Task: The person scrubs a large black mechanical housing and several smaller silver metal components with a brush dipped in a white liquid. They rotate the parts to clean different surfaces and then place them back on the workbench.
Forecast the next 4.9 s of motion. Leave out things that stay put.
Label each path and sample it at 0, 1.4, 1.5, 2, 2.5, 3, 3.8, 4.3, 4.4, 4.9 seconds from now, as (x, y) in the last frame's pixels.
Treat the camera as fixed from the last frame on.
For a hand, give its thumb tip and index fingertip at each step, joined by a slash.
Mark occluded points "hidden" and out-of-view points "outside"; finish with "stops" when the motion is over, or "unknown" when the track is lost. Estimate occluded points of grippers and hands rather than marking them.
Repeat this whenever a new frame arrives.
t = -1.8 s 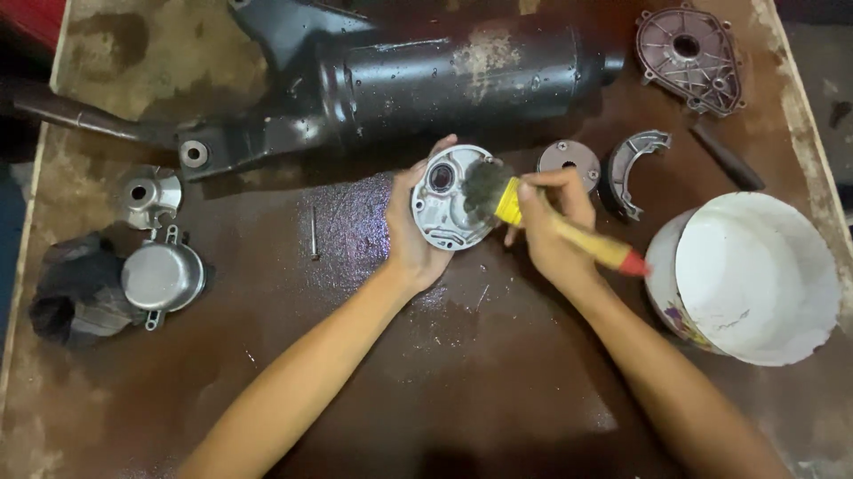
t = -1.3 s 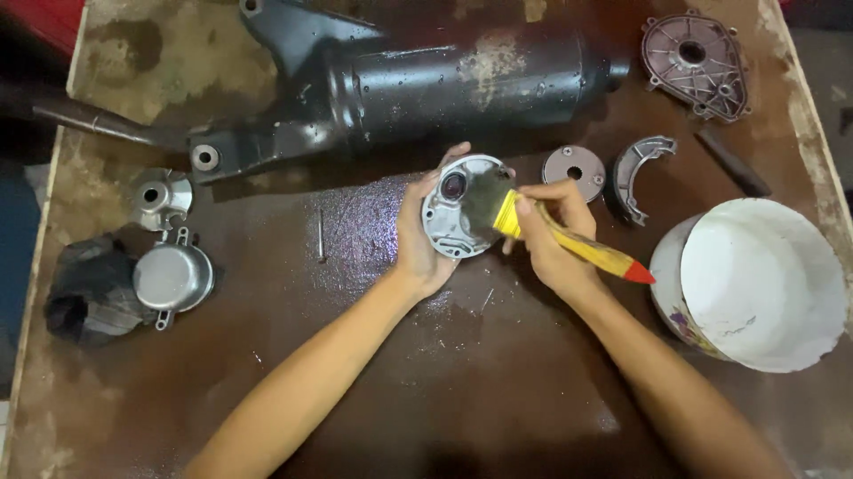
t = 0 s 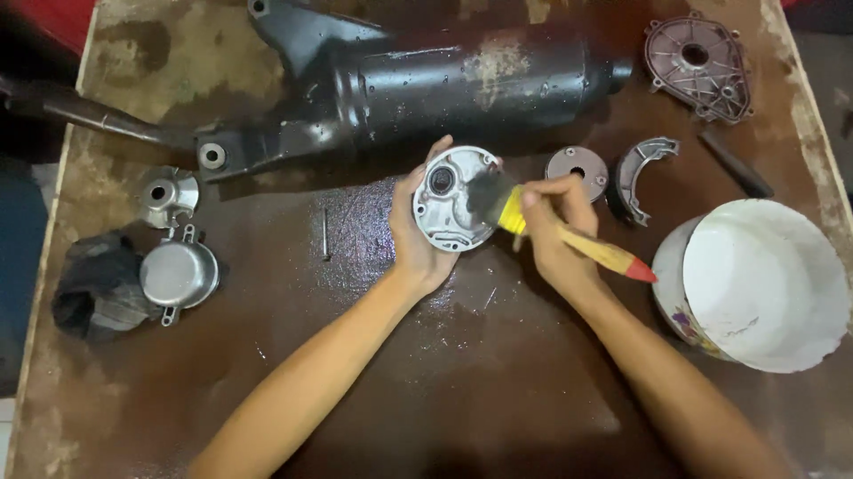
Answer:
yellow paintbrush with red tip: (556, 230) (543, 238) (535, 258) (533, 253) (548, 240) (558, 229) (563, 226) (553, 238) (557, 232) (556, 226)
right hand: (517, 210)/(521, 207) (512, 209)/(515, 202) (500, 226)/(502, 217) (505, 218)/(505, 213) (516, 208)/(520, 198) (516, 213)/(519, 208) (522, 210)/(523, 206) (509, 221)/(507, 220) (521, 207)/(520, 204) (512, 209)/(511, 206)

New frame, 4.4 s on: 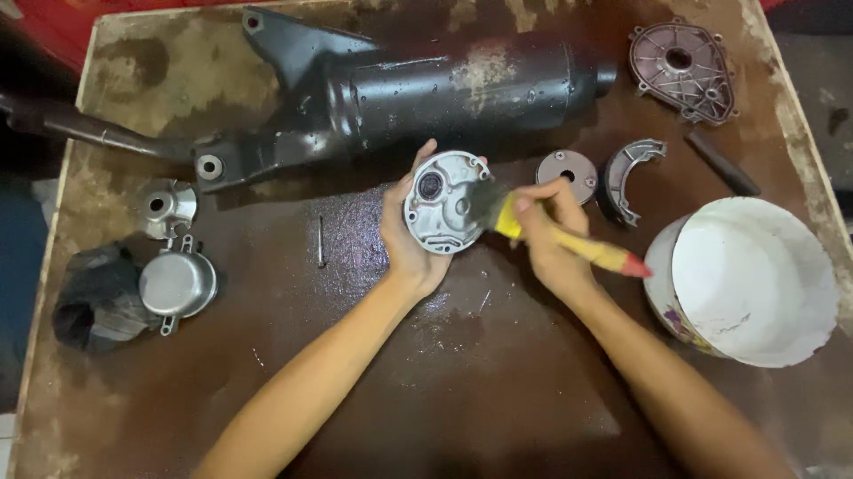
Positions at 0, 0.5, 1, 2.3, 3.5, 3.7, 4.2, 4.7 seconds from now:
yellow paintbrush with red tip: (552, 233) (551, 226) (525, 249) (535, 245) (527, 255) (539, 234) (555, 223) (547, 221)
left hand: (403, 177)/(439, 141) (400, 180)/(435, 141) (397, 176)/(432, 141) (406, 178)/(441, 141) (407, 178)/(439, 141) (406, 177)/(436, 138) (417, 179)/(459, 146) (419, 179)/(458, 151)
right hand: (516, 208)/(515, 206) (507, 211)/(507, 208) (485, 229)/(489, 218) (503, 214)/(505, 205) (496, 222)/(500, 212) (506, 207)/(519, 201) (492, 213)/(499, 202) (486, 209)/(492, 195)

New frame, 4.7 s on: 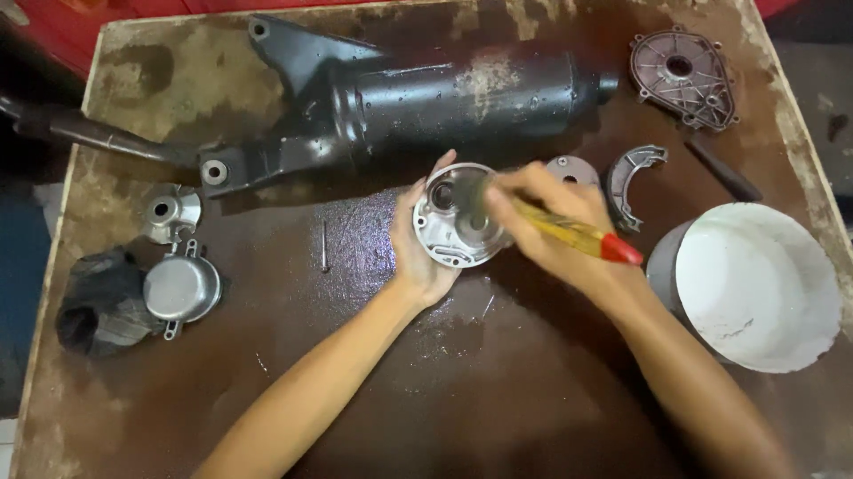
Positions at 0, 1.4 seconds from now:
yellow paintbrush with red tip: (545, 224) (530, 237)

